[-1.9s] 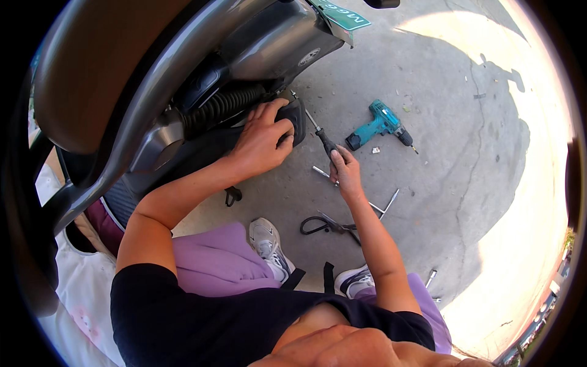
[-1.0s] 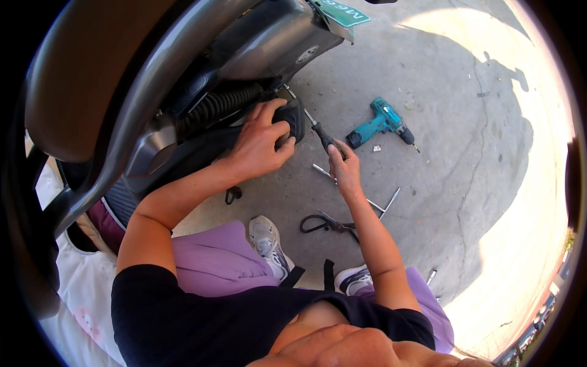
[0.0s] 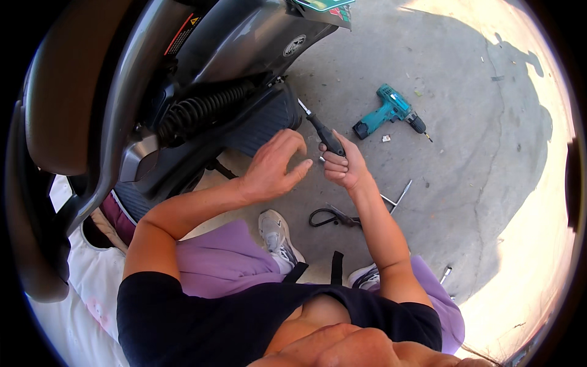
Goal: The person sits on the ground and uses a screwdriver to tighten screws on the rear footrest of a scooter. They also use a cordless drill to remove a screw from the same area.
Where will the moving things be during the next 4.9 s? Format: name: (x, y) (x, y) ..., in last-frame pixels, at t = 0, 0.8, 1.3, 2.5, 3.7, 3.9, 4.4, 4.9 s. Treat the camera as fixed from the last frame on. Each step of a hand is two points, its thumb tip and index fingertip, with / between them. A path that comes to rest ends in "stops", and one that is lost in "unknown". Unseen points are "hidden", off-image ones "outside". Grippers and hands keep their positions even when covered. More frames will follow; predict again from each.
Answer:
left hand: (307, 154)/(298, 150) (320, 120)/(328, 120) (312, 133)/(310, 130) (270, 40)/(205, 2) (271, 37)/outside (266, 40)/(203, 3) (271, 39)/outside (260, 38)/(198, 2)
right hand: (336, 128)/(325, 149) (342, 142)/(337, 135) (337, 136)/(324, 145) (338, 136)/(337, 132) (345, 138)/(334, 138) (338, 135)/(324, 135) (351, 132)/(339, 131) (341, 133)/(341, 126)

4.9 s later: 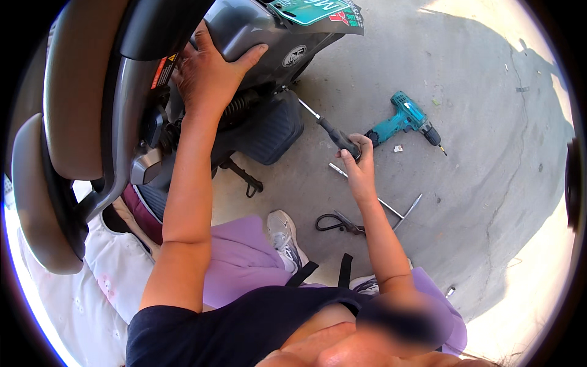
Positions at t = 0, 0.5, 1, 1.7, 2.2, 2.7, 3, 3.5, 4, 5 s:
black-handled screwdriver: (324, 123) (321, 119) (324, 123) (334, 123) (337, 140) (349, 148) (359, 111) (373, 96) (350, 137) (363, 201)
small silver screw: (285, 88) (282, 88) (287, 88) (293, 89) (334, 76) (366, 67) (358, 62) (350, 82) (336, 118) (340, 171)
left hand: (261, 51)/(200, 19) (255, 47)/(187, 19) (288, 122)/(288, 90) (269, 119)/(281, 101) (271, 118)/(282, 100) (281, 117)/(284, 96) (287, 118)/(286, 99) (292, 118)/(285, 98) (302, 140)/(312, 125) (327, 162)/(330, 162)
right hand: (347, 143)/(350, 136) (356, 138)/(345, 134) (348, 143)/(347, 136) (351, 137)/(356, 134) (360, 151)/(362, 151) (374, 134)/(377, 136) (356, 68)/(361, 69) (352, 71)/(355, 65) (332, 127)/(338, 117) (401, 219)/(391, 213)

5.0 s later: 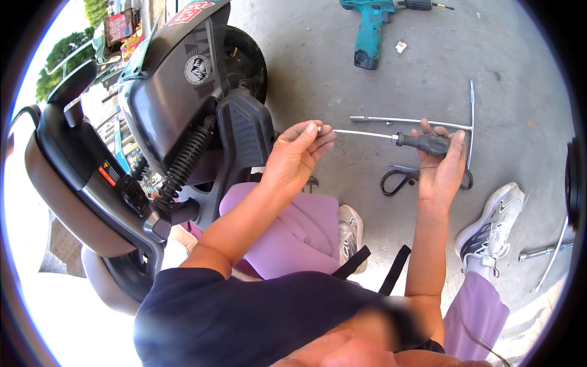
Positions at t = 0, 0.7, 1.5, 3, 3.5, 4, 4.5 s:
black-handled screwdriver: (402, 139) (386, 130) (369, 123) (316, 82) (297, 87) (292, 89) (288, 91)
small silver screw: (319, 128) (305, 120) (288, 116) (245, 73) (229, 87) (227, 91) (222, 94)
left hand: (312, 126)/(319, 123) (296, 116)/(305, 116) (258, 125)/(259, 103) (214, 114)/(216, 103) (238, 112)/(222, 103) (242, 112)/(225, 101) (243, 111)/(225, 99)
right hand: (464, 134)/(449, 134) (450, 125)/(438, 125) (416, 125)/(410, 118) (357, 83)/(360, 81) (336, 80)/(340, 79) (328, 82)/(333, 79) (325, 86)/(332, 81)

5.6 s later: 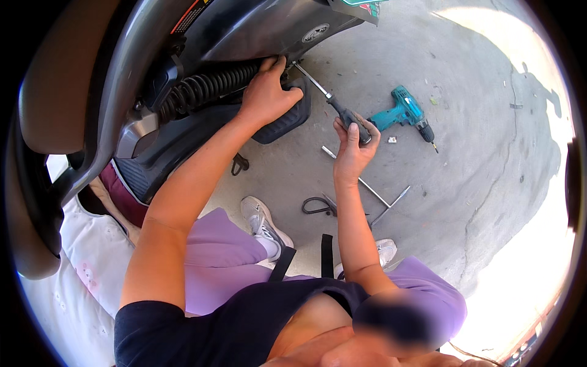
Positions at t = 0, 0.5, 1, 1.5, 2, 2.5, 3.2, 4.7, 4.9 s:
black-handled screwdriver: (334, 103) (319, 110) (325, 110) (326, 109) (327, 109) stops
left hand: (291, 90)/(278, 56) (303, 82)/(279, 54) (305, 84)/(283, 57) (323, 144)/(324, 130) (339, 122)/(348, 127) (320, 119)/(344, 118) (328, 116)/(345, 119) (330, 111)/(340, 111) (333, 112)/(341, 112)
right hand: (354, 125)/(362, 121) (323, 141)/(335, 120) (345, 128)/(326, 131) (348, 124)/(333, 139) (375, 77)/(366, 77) (368, 3)/outside outside (354, 122)/(347, 122) (359, 129)/(337, 133)

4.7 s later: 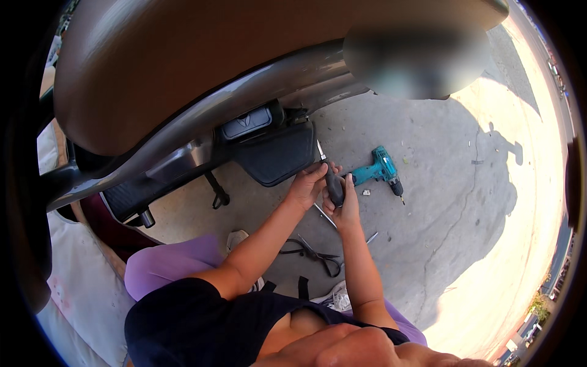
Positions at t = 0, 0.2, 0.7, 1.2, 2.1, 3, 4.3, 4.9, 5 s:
left hand: (325, 164)/(332, 165) (327, 166)/(332, 166) (327, 165)/(333, 164) (330, 167)/(333, 165) (334, 167)/(333, 169) (290, 126)/(298, 122) (288, 120)/(294, 124) (298, 117)/(299, 111) (300, 118)/(299, 111)
right hand: (344, 177)/(335, 175) (346, 183)/(327, 184) (340, 187)/(330, 182) (339, 184)/(334, 183) (340, 183)/(328, 189) (332, 178)/(329, 175) (340, 169)/(329, 173) (335, 176)/(324, 176) (334, 177)/(324, 177)

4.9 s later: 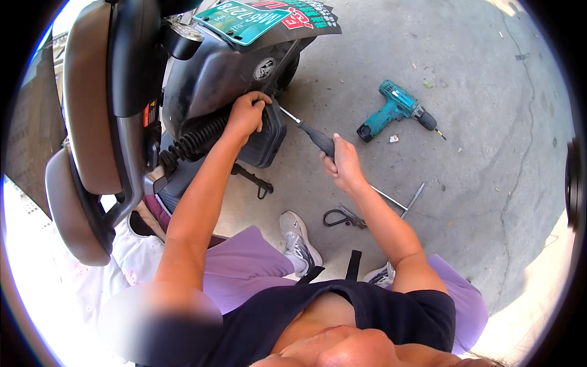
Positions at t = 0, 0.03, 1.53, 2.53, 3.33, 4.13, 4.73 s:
black-handled screwdriver: (305, 126) (305, 124) (308, 126) (317, 125) (313, 124) (316, 122) (324, 119)
small silver screw: hidden hidden (275, 97) hidden hidden (278, 94) (287, 87)
black folding scooter footrest: (267, 136) (268, 134) (280, 123) (269, 139) (270, 139) (268, 138) hidden
left hand: (266, 99)/(271, 92) (267, 99)/(271, 92) (276, 131)/(264, 110) (264, 130)/(263, 125) (264, 131)/(263, 129) (262, 126)/(260, 124) unknown
right hand: (330, 135)/(324, 139) (330, 136)/(324, 139) (331, 132)/(324, 143) (335, 131)/(331, 135) (324, 137)/(322, 123) (324, 140)/(331, 127) (330, 136)/(337, 128)

